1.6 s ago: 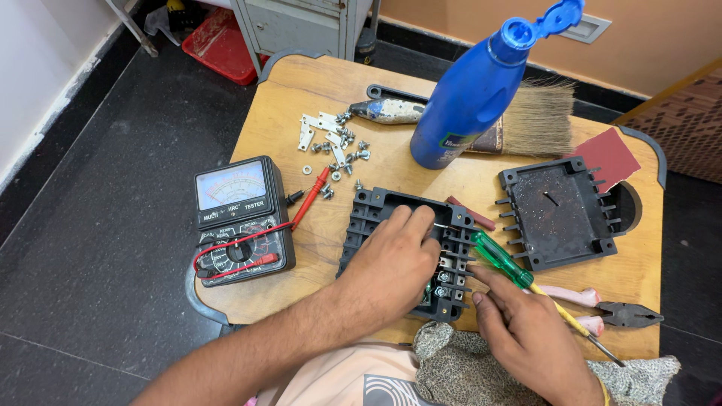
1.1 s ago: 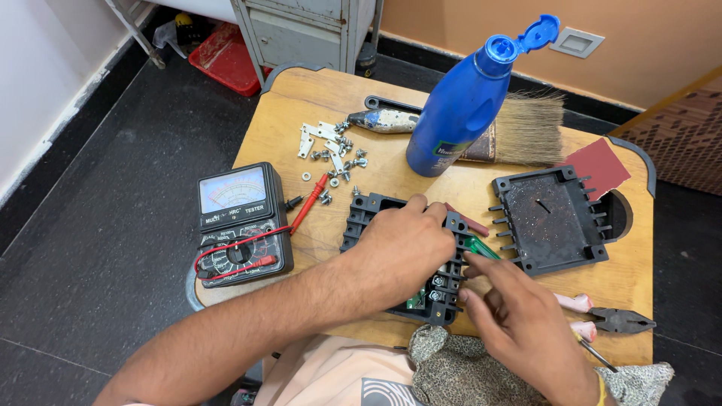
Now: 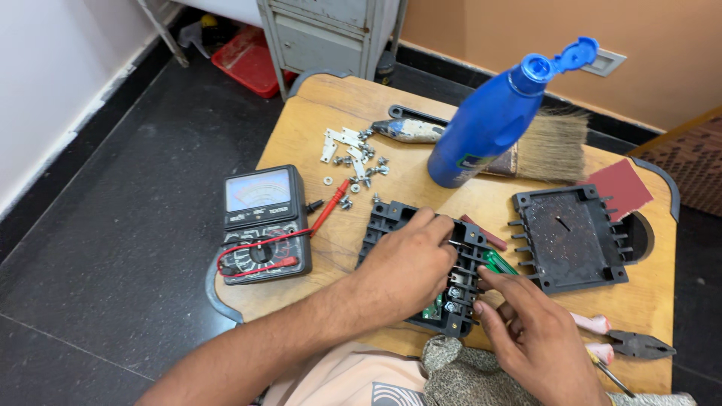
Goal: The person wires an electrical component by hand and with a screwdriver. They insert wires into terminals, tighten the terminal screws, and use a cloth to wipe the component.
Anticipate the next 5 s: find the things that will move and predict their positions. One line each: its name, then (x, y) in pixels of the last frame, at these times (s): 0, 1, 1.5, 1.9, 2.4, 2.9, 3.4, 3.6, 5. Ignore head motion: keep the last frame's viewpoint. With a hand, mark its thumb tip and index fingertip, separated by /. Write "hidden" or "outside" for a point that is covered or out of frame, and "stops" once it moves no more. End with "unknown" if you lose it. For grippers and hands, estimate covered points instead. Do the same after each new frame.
small metal terminal screw: hidden hidden hidden (400, 191) (483, 321) (497, 266) (467, 277) (466, 277) (473, 284)
left hand: (441, 277)/(440, 264) (356, 169)/(368, 163) (360, 184)/(361, 178) (391, 201)/(388, 188) (444, 326)/(466, 324) (442, 278)/(445, 264) (437, 286)/(430, 276) (441, 285)/(437, 277) (442, 264)/(444, 252)
right hand: (476, 309)/(479, 267) (480, 307)/(489, 269) (478, 308)/(488, 270) (496, 310)/(507, 275) (504, 324)/(498, 294) (503, 281)/(503, 267) (476, 288)/(477, 275) (474, 289)/(476, 276) (480, 296)/(484, 287)

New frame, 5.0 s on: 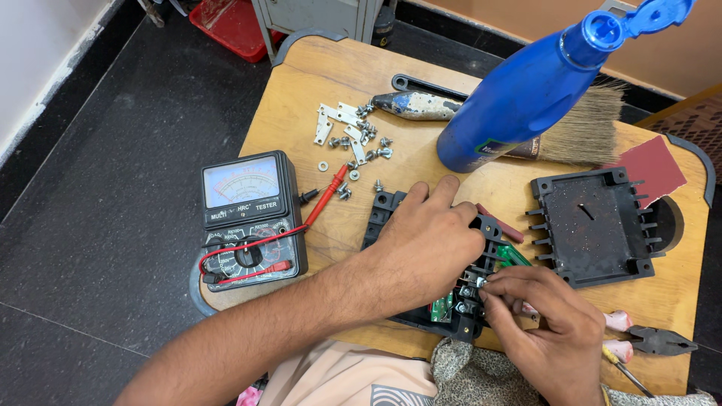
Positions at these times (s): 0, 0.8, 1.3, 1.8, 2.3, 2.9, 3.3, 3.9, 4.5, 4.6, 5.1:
left hand: (447, 260)/(450, 247) (468, 273)/(473, 251) (468, 275)/(466, 257) (463, 284)/(458, 276) (462, 296)/(460, 289) (449, 301)/(459, 281) (455, 309)/(449, 287) (460, 311)/(454, 287) (461, 312)/(449, 286) stops
right hand: (488, 295)/(493, 287) (487, 297)/(492, 282) (486, 299)/(488, 277) (486, 302)/(486, 284) (488, 310)/(486, 286) (480, 317)/(482, 284) stops

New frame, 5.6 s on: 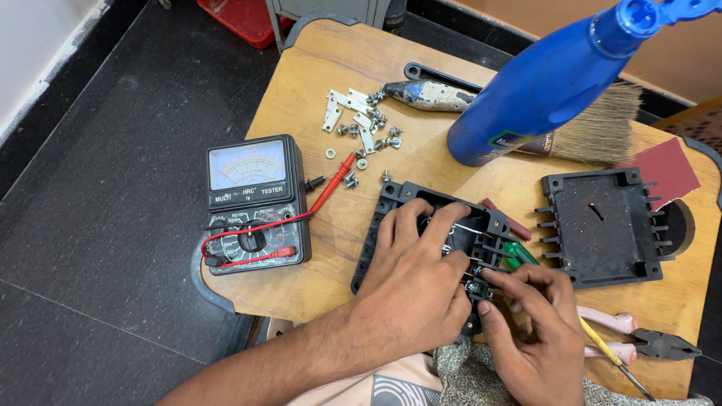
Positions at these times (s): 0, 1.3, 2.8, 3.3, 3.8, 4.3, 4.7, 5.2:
green screwdriver handle: (522, 256) (522, 256) (536, 269) outside (586, 207) (515, 231) (486, 224) (496, 238)
yellow-sleeved screwdriver shaft: (601, 343) (601, 343) hidden (677, 313) (607, 345) (581, 265) outside outside
small metal terminal screw: (477, 271) (471, 272) hidden hidden hidden (500, 290) stops
left hand: (457, 297)/(450, 272) (454, 296)/(458, 273) (464, 297)/(483, 283) (492, 290)/(501, 267) (647, 291)/(595, 229) (550, 258)/(535, 231) (493, 230)/(494, 213) (503, 251)/(500, 230)
right hand: (483, 307)/(492, 273) (481, 307)/(487, 275) (538, 296)/(565, 279) outside (636, 253)/(601, 230) (562, 262)/(597, 281) outside outside

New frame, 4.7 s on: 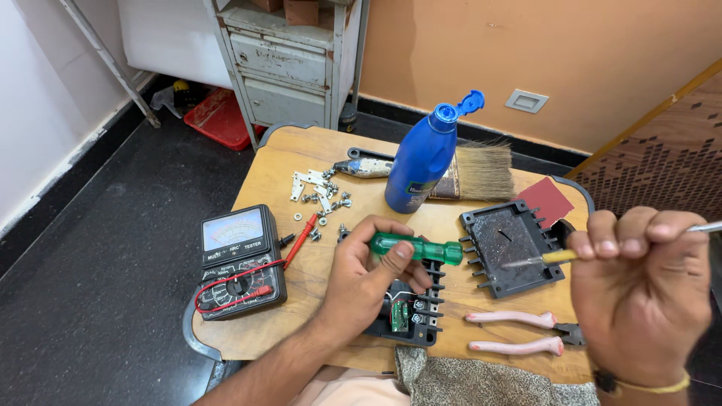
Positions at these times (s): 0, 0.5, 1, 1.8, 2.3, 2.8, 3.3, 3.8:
green screwdriver handle: (415, 248) (426, 259) (422, 261) (435, 268) (411, 262) (413, 269) (435, 258) (607, 222)
yellow-sleeved screwdriver shaft: (609, 246) (599, 241) (566, 241) (545, 255) (509, 243) (498, 250) (485, 244) (497, 268)
left hand: (408, 245)/(412, 236) (420, 260)/(420, 249) (422, 270)/(412, 255) (425, 275)/(417, 267) (404, 275)/(388, 268) (408, 277)/(395, 274) (434, 281)/(430, 257) (407, 302)/(402, 289)
right hand: (665, 242)/(624, 258) (678, 242)/(646, 256) (597, 244)/(565, 248) (574, 243)/(538, 245) (601, 226)/(575, 233) (570, 233)/(547, 242) (497, 278)/(513, 234) (564, 241)/(564, 237)

